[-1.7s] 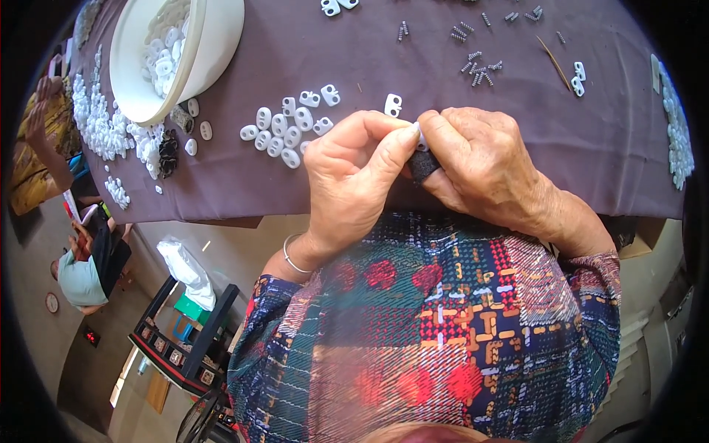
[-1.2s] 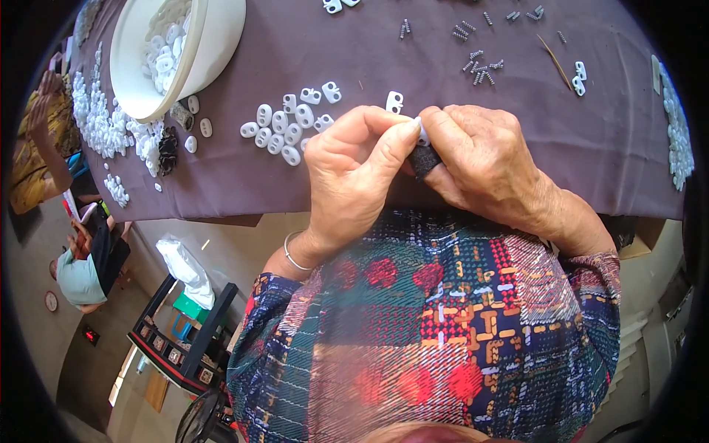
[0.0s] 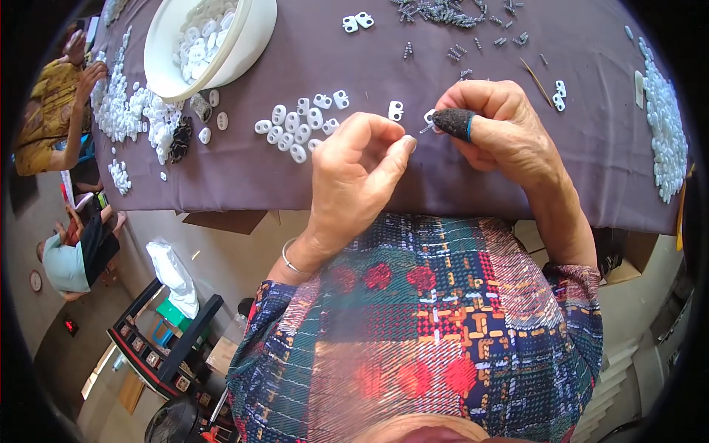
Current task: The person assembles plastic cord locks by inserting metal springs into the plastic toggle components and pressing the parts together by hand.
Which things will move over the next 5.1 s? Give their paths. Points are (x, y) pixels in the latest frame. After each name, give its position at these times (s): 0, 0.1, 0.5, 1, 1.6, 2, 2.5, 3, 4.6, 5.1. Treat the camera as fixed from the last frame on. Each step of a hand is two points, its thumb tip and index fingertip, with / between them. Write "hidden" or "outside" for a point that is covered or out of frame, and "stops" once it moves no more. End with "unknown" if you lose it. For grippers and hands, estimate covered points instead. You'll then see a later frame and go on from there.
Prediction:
white cord lock plunger with spring: (428, 121) (429, 119) (420, 128) (441, 106) (444, 102) (443, 103) (439, 107) (433, 114) (446, 114) (459, 96)
white oval cord lock shell: (315, 145) (315, 145) (315, 145) (315, 145) (315, 145) (315, 145) (335, 143) (376, 141) hidden (343, 127)
left hand: (403, 142)/(397, 138) (403, 140)/(397, 130) (413, 143)/(406, 136) (311, 122)/(291, 115) (301, 139)/(282, 131) (303, 160)/(286, 153) (342, 150)/(329, 136) (369, 138)/(365, 127) (388, 127)/(385, 115) (371, 144)/(359, 133)

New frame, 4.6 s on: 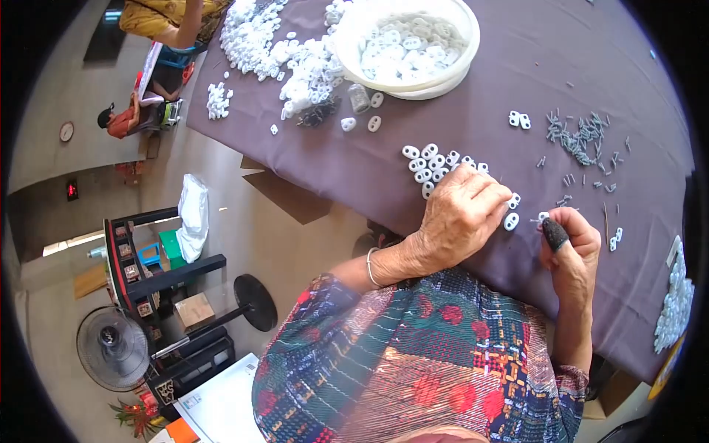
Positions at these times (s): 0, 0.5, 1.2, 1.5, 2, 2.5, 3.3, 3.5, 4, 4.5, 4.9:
white cord lock plunger with spring: (543, 218) (555, 209) (558, 205) (563, 207) (568, 212) (571, 212) (571, 212) (573, 213) (571, 214) stops
handful of white oval cord lock shells: hidden hidden hidden hidden hidden hidden hidden hidden (280, 106) (286, 103) (295, 101)
left hand: (499, 206)/(504, 197) (485, 213)/(485, 201) (290, 104)/(273, 88) (318, 92)/(306, 74) (254, 94)/(263, 84) (301, 89)/(291, 78) (281, 112)/(260, 91) (305, 125)/(271, 88) (302, 106)/(282, 84) (306, 100)/(294, 89) (307, 105)/(297, 89)
right hand: (548, 224)/(543, 224) (561, 213)/(555, 212) (566, 209)/(558, 206) (570, 209)/(562, 210) (576, 216)/(568, 213) stops

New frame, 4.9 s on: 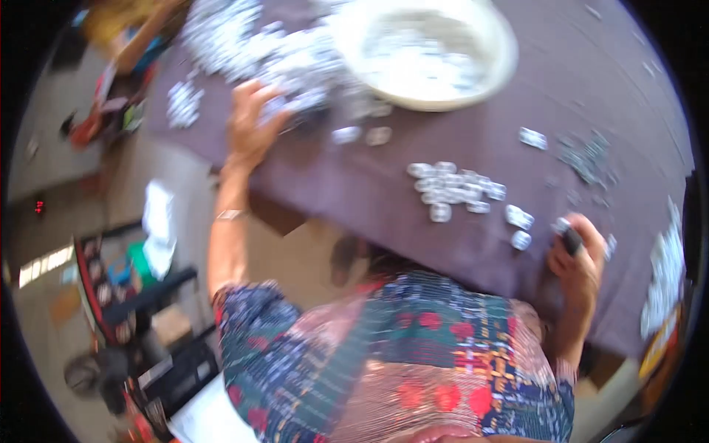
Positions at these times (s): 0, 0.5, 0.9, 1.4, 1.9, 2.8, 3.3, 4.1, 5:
white cord lock plunger with spring: (562, 226) (536, 214) (537, 213) (545, 223) (551, 227) stops
left hand: (285, 111)/(276, 92) (257, 109)/(261, 101) (250, 103)/(250, 102) (247, 100)/(240, 101) (255, 96)/(248, 103) (247, 102)/(252, 96) (253, 98)/(245, 109) (244, 99)/(245, 96) (233, 91)/(231, 108)
right hand: (570, 234)/(561, 226) (537, 224)/(530, 222) (542, 236)/(539, 216) (549, 248)/(551, 231) (604, 263)/(610, 230) (597, 252)/(600, 235) (596, 252)/(601, 236) (595, 244)/(601, 229) (596, 243)/(602, 229)

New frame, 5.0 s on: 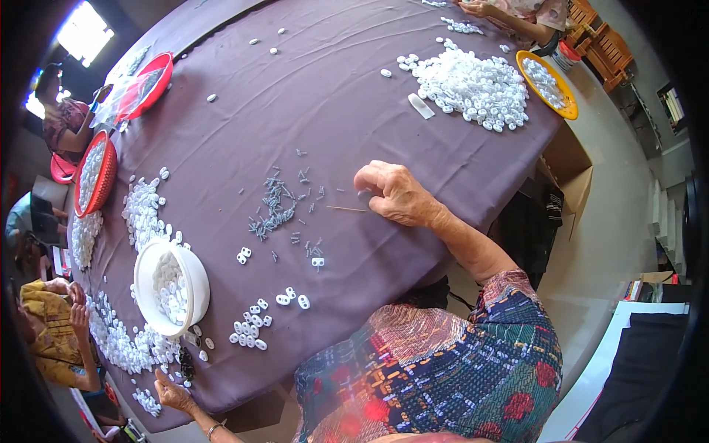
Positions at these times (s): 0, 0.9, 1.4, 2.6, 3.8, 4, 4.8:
handful of white oval cord lock shells: hidden (141, 399) (138, 313) hidden (365, 100) (432, 91) (438, 96)
left hand: (156, 373)/(167, 382) (114, 394)/(133, 400) (100, 262)/(122, 293) (369, 93)/(357, 99) (323, 143)/(328, 154) (337, 165)/(339, 177) (357, 216)/(350, 226)
right hand: (377, 197)/(364, 188) (378, 198)/(360, 189) (372, 197)/(357, 189) (343, 92)/(325, 92) (371, 80)/(358, 82) (432, 81)/(424, 78) (440, 80)/(433, 81)

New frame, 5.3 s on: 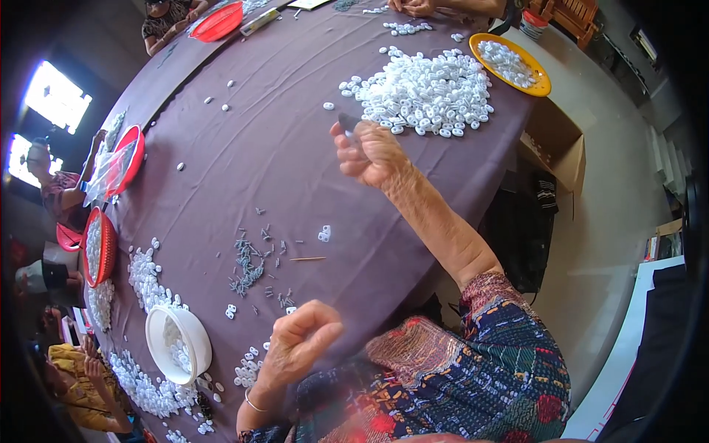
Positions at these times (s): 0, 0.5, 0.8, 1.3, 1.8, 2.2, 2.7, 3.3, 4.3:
handful of white oval cord lock shells: (353, 140) (315, 201) (319, 209) (327, 223) (334, 237) (308, 257) (295, 267) (237, 328) (234, 339)
left hand: (338, 326)/(332, 332) (326, 331)/(330, 339) (310, 318)/(324, 326) (306, 314)/(316, 317) (327, 317)/(329, 296) (327, 318)/(333, 303) (320, 313)/(324, 298) (333, 308)/(342, 305) (378, 350)/(381, 341)
right hand: (345, 129)/(337, 128) (299, 174)/(297, 194) (273, 252)/(276, 268) (272, 275)/(268, 279) (312, 215)/(299, 226) (303, 222)/(270, 247) (285, 230)/(263, 255) (199, 292)/(212, 316) (280, 356)/(264, 370)

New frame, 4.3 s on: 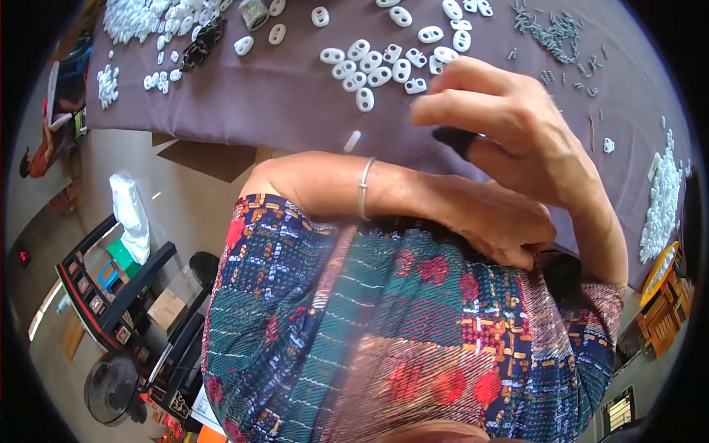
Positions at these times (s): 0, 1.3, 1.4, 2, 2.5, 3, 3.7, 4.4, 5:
white cord lock plunger with spring: (537, 121) (537, 121) (537, 121) (537, 121) (537, 118) (554, 137) (547, 142) (527, 166) (518, 159)
pair of white cord lock plungers: (609, 145) (609, 145) (609, 145) (609, 145) (609, 145) (609, 145) (609, 145) (663, 157) hidden
left hand: (529, 263)/(523, 249) (530, 250)/(526, 243) (529, 249)/(526, 241) (523, 236)/(524, 227) (523, 233)/(524, 224) (536, 136)/(531, 116) (532, 129)/(528, 126) (511, 158)/(511, 154) (506, 149)/(503, 146)
right hand: (472, 129)/(436, 111) (477, 25)/outside (502, 24)/(490, 5) (557, 142)/(545, 109) (544, 130)/(538, 109) (550, 152)/(553, 132) (614, 160)/(624, 136) (607, 162)/(608, 145) unknown

